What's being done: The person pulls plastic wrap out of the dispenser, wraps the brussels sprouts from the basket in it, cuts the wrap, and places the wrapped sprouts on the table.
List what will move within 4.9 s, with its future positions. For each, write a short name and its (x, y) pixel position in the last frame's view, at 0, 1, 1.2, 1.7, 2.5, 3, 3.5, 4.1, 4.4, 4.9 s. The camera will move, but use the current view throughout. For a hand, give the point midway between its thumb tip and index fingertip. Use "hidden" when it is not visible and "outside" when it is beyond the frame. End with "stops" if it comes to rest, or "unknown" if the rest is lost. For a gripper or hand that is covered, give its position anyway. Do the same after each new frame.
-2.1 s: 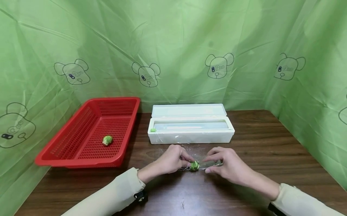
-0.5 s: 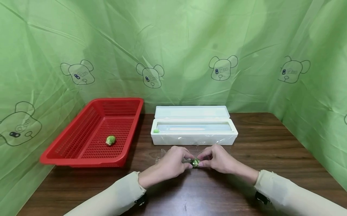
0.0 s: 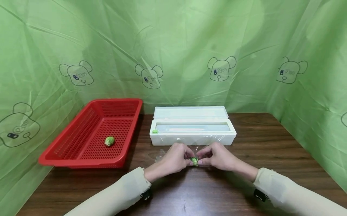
brussels sprout: (195, 161) (193, 157) (193, 155) stops
sheet of clear plastic wrap: (195, 155) (193, 153) (193, 152) (193, 151) (193, 149) (194, 149) (192, 150) (187, 152) stops
left hand: (193, 163) (193, 156) (192, 156) (191, 155) (192, 152) (191, 152) (187, 152) (167, 149) (154, 137) (152, 132)
right hand: (196, 162) (193, 159) (193, 157) (195, 155) (195, 153) (195, 152) (196, 154) (194, 152) (182, 140) (154, 132)

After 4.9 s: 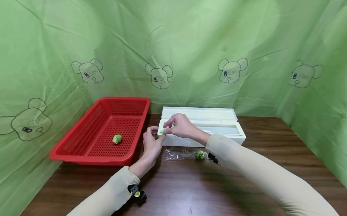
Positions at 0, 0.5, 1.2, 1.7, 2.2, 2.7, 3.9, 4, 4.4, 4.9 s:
green slide cutter of the dispenser: (162, 131) (161, 132) (162, 131) (161, 131) (161, 132) (161, 131) (165, 132) (165, 131) (168, 132) (176, 131)
right hand: (162, 131) (159, 132) (162, 130) (161, 132) (160, 132) (159, 133) (164, 134) (165, 133) (167, 133) (175, 134)

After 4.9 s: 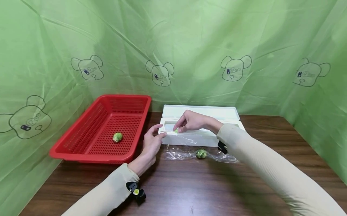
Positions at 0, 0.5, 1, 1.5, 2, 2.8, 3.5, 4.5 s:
green slide cutter of the dispenser: (177, 130) (177, 131) (180, 131) (190, 131) (199, 131) (202, 132) (226, 133) (240, 134)
right hand: (176, 133) (176, 134) (179, 134) (189, 133) (198, 133) (202, 134) (226, 135) (239, 136)

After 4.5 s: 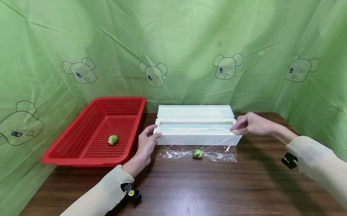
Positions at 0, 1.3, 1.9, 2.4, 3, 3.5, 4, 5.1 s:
left hand: (158, 131) (158, 131) (162, 134) (161, 137) (161, 139) (161, 142) (163, 149) (170, 153)
right hand: (234, 133) (232, 135) (234, 136) (235, 140) (234, 142) (234, 145) (233, 149) (228, 154)

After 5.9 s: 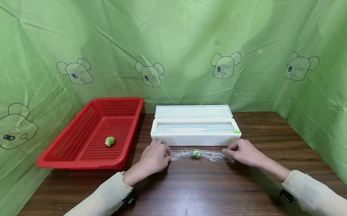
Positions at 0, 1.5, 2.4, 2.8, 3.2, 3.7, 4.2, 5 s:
brussels sprout: (196, 154) (197, 157) (196, 165) (198, 165) (198, 166) (198, 168) (195, 175) (190, 175)
sheet of clear plastic wrap: (196, 155) (197, 157) (200, 171) (201, 172) (202, 174) (201, 174) (195, 169) (186, 165)
left hand: (169, 158) (189, 159) (195, 169) (196, 170) (201, 167) (200, 170) (194, 175) (182, 173)
right hand: (227, 156) (202, 164) (200, 178) (206, 176) (212, 186) (209, 184) (197, 167) (189, 167)

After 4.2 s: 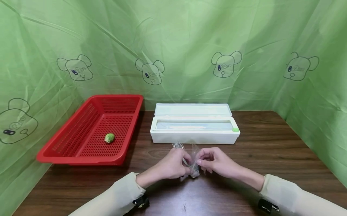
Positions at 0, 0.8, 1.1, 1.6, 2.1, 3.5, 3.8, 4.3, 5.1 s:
brussels sprout: (194, 172) (189, 172) (189, 173) (189, 172) (188, 172) (190, 166) stops
sheet of clear plastic wrap: (194, 166) (185, 162) (184, 162) (184, 161) (185, 160) (191, 159) (190, 164) (190, 171) (189, 167)
left hand: (193, 172) (181, 170) (188, 175) (190, 176) (190, 175) (189, 162) (188, 163) (187, 165) (186, 171)
right hand: (196, 165) (188, 164) (189, 164) (185, 160) (184, 156) (192, 158) (191, 165) (191, 171) (190, 173)

